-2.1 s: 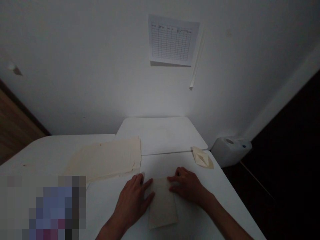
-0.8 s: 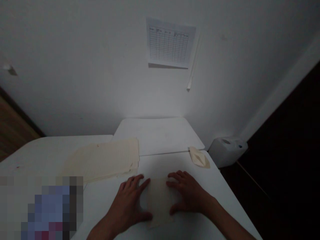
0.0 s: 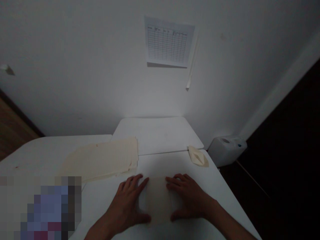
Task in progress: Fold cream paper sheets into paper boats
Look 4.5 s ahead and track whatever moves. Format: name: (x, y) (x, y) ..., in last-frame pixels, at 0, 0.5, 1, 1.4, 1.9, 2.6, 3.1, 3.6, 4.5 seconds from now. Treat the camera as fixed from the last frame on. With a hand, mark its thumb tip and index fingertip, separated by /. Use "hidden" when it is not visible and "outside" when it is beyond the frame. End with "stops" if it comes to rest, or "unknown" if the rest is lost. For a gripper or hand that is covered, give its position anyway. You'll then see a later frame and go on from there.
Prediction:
cream paper sheet with folds: (159, 200) (161, 198) (160, 199) (160, 201) (157, 202) (159, 201) (160, 199) (152, 202) (153, 187)
left hand: (145, 217)/(148, 181) (162, 203)/(166, 183) (158, 210)/(155, 183) (159, 210)/(156, 182) (151, 202)/(152, 186) (151, 192)/(153, 182) (149, 190)/(150, 174) (148, 191)/(149, 192) (142, 219)/(153, 213)
right hand: (174, 222)/(166, 188) (172, 223)/(166, 188) (173, 227)/(166, 188) (175, 227)/(167, 188) (176, 224)/(167, 188) (175, 222)/(166, 189) (173, 221)/(164, 184) (158, 190)/(156, 185) (169, 203)/(169, 208)

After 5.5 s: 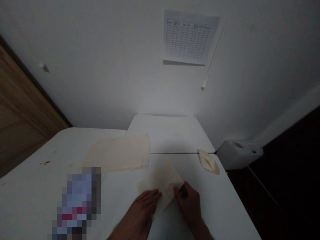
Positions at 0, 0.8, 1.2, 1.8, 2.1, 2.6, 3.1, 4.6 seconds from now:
left hand: (150, 215)/(165, 199) (148, 199)/(154, 196) (148, 201)/(155, 199) (147, 199)/(154, 195) (150, 195)/(158, 191) (152, 194)/(162, 186) (159, 181)/(162, 182) (163, 197)/(167, 185)
right hand: (175, 188)/(179, 188) (171, 207)/(168, 197) (172, 207)/(168, 196) (172, 207)/(167, 193) (170, 208)/(166, 185) (170, 208)/(169, 182) stops

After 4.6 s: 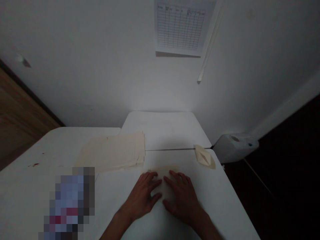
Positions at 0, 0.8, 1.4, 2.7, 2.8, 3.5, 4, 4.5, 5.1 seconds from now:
left hand: (158, 195)/(163, 182) (161, 201)/(162, 182) (157, 193)/(162, 182) (157, 194)/(160, 184) (157, 194)/(160, 184) (157, 194)/(161, 183) (156, 194)/(160, 184) (156, 194)/(160, 184) (149, 208)/(161, 199)

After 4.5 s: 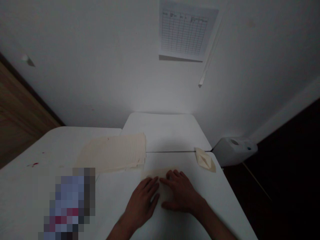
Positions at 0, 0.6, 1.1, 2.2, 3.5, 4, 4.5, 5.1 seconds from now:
left hand: (157, 196)/(161, 185) (150, 209)/(162, 201) (150, 212)/(163, 201) (139, 195)/(144, 184) (162, 200)/(162, 191) (156, 196)/(161, 189) (151, 196)/(152, 187) (155, 197)/(161, 187)

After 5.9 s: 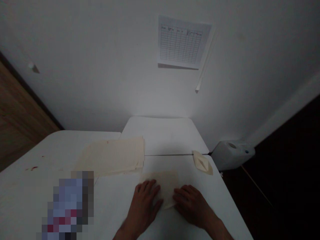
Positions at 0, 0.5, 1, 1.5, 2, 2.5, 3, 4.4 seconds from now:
left hand: (159, 200)/(161, 188) (157, 199)/(162, 197) (157, 205)/(163, 201) (157, 207)/(162, 211) (158, 211)/(163, 213) (159, 206)/(164, 202) (159, 205)/(164, 203) (160, 204)/(163, 205)
right hand: (178, 206)/(173, 200) (178, 203)/(175, 206) (169, 194)/(168, 191) (166, 191)/(163, 183) (166, 190)/(163, 181) (168, 184)/(164, 175) (167, 183)/(164, 175) (172, 199)/(166, 198)

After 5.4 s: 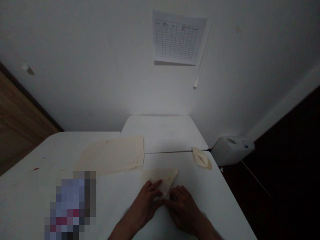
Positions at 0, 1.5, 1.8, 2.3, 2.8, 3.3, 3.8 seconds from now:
left hand: (162, 201)/(164, 198) (160, 202)/(163, 199) (160, 202)/(163, 199) (156, 196)/(162, 190) (155, 184)/(156, 177) (155, 180)/(154, 182) (156, 180)/(155, 182)
right hand: (170, 208)/(163, 204) (172, 195)/(165, 185) (179, 184)/(175, 175) (167, 189)/(164, 187) (165, 202)/(164, 187) stops

